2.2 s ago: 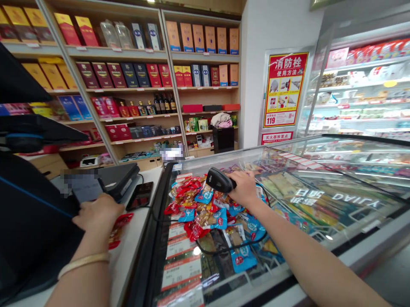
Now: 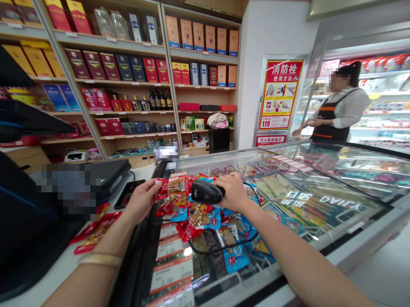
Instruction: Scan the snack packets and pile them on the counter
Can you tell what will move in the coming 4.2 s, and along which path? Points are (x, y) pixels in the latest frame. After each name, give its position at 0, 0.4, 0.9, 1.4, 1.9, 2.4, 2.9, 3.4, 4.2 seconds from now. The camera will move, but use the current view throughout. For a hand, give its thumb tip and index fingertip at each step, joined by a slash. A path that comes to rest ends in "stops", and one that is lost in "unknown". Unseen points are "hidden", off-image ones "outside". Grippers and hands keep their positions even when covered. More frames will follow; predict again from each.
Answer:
black handheld barcode scanner: (206, 191) (206, 190) (212, 184) (213, 180) (215, 177) (215, 178) (219, 174) (217, 175) (198, 202)
red snack packet: (173, 187) (173, 186) (137, 186) hidden hidden hidden hidden hidden hidden
blue snack packet: (200, 193) (200, 193) (200, 193) (200, 193) (200, 193) (198, 191) (189, 184) (164, 189) (164, 196)
left hand: (167, 183)/(165, 185) (166, 184)/(165, 185) (127, 188)/(122, 190) (71, 222)/(60, 221) (192, 190)/(189, 182) (196, 200)/(197, 184) (187, 187)/(183, 183) (169, 183)/(169, 174) (173, 186)/(169, 181)
right hand: (213, 197)/(212, 190) (213, 197)/(212, 189) (218, 189)/(217, 184) (220, 186)/(218, 181) (222, 184)/(221, 179) (221, 185)/(221, 179) (223, 181)/(224, 176) (222, 182)/(222, 176) (208, 202)/(203, 196)

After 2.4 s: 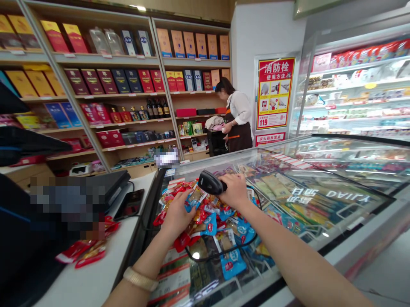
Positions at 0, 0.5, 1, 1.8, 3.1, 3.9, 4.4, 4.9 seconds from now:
black handheld barcode scanner: (211, 182) (215, 178) (213, 179) (194, 209) (202, 194) (204, 194) (205, 195) (201, 198)
blue snack packet: (195, 197) (185, 191) (160, 198) (160, 205) (83, 234) (68, 250) stops
red snack packet: hidden hidden hidden hidden hidden (171, 206) (162, 206) (149, 198)
left hand: (194, 206)/(194, 190) (183, 194)/(179, 191) (166, 192)/(165, 182) (170, 194)/(165, 189) (78, 225)/(79, 223) (170, 213)/(165, 206) (157, 209)/(155, 205) (152, 212)/(154, 200)
right hand: (218, 189)/(217, 184) (219, 185)/(220, 180) (219, 187)/(218, 180) (204, 208)/(199, 202) (208, 198)/(206, 192) (210, 197)/(209, 192) (210, 199)/(210, 193) (208, 198)/(206, 194)

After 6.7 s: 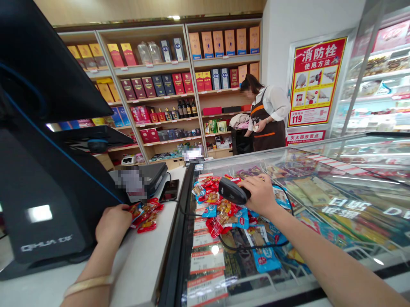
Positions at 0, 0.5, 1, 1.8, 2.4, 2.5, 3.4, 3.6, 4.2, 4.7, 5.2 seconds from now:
red snack packet: hidden hidden (205, 188) (201, 181) (202, 182) (201, 181) hidden hidden (129, 214) stops
blue snack packet: hidden (210, 207) (210, 207) (210, 207) (210, 207) (210, 207) (210, 207) (210, 207) (212, 201) (201, 190) (202, 186)
left hand: (128, 214)/(130, 210) (196, 200)/(198, 188) (205, 192)/(208, 189) (192, 185)/(201, 183) stops

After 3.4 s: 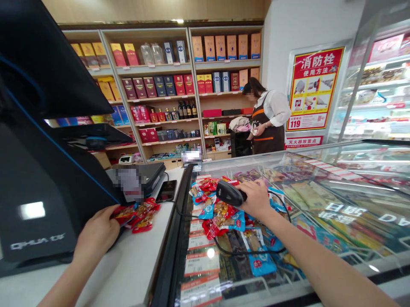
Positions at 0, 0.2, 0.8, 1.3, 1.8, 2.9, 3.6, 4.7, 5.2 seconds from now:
black handheld barcode scanner: (231, 193) (231, 191) (230, 191) (233, 189) (228, 192) (232, 189) (251, 187) (247, 190) (246, 193)
blue snack packet: (208, 209) (208, 209) (209, 203) (199, 191) (201, 187) (192, 184) (163, 203) (167, 209) (167, 209)
red snack packet: hidden hidden hidden hidden hidden hidden hidden (202, 189) (190, 188)
right hand: (236, 198)/(234, 192) (237, 196)/(235, 191) (237, 196)/(235, 190) (239, 194)/(238, 189) (233, 199)/(232, 192) (237, 195)/(236, 189) (256, 193)/(255, 189) (254, 195)/(251, 190) (253, 199)/(249, 192)

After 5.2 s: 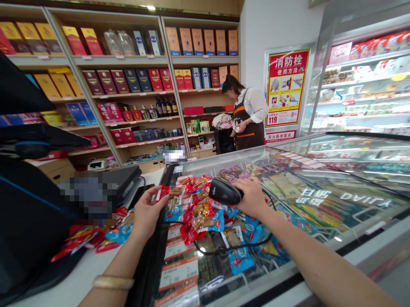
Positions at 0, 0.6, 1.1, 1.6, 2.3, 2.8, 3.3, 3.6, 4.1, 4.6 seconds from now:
black handheld barcode scanner: (225, 192) (221, 198) (221, 197) (219, 199) (218, 201) (214, 202) (217, 200) (220, 195) stops
red snack packet: (167, 193) (169, 196) (170, 193) (174, 191) (175, 191) (176, 190) (174, 189) (123, 190) (101, 212) (76, 239)
blue snack packet: (174, 210) (174, 210) (174, 210) (174, 210) (174, 210) (174, 210) (174, 210) (174, 210) (174, 210) (180, 202)
left hand: (171, 196)/(162, 188) (167, 198)/(163, 192) (172, 199)/(169, 184) (185, 203)/(175, 184) (187, 203)/(175, 181) (187, 202)/(177, 180) (184, 200)/(175, 180) (130, 199)/(126, 184) (99, 213)/(97, 207) (183, 205)/(172, 199)
right hand: (233, 197)/(229, 190) (226, 202)/(224, 196) (227, 201)/(224, 195) (225, 204)/(223, 197) (224, 204)/(222, 197) (221, 208)/(218, 201) (222, 207)/(219, 200) (227, 200)/(225, 196) stops

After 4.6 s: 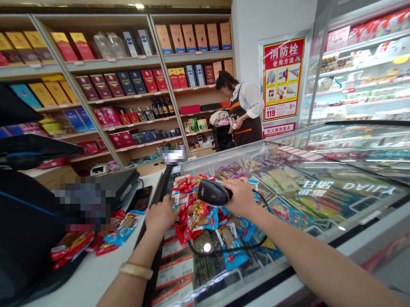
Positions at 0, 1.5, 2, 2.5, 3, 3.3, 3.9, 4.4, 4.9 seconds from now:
black handheld barcode scanner: (214, 192) (213, 195) (215, 191) (216, 189) (217, 188) (219, 188) (219, 190) (214, 198) (213, 200)
blue snack packet: (173, 203) (185, 195) (125, 210) (109, 227) stops
red snack packet: hidden hidden hidden hidden (193, 207) (193, 204) (173, 199) (171, 193) (171, 194)
left hand: (179, 205)/(169, 200) (184, 193)/(189, 193) (131, 209)/(123, 206) (149, 209)/(145, 200) (191, 218)/(197, 204) (187, 214)/(196, 206) (173, 195)/(173, 194) (173, 196)/(168, 193) (173, 196)/(168, 195)

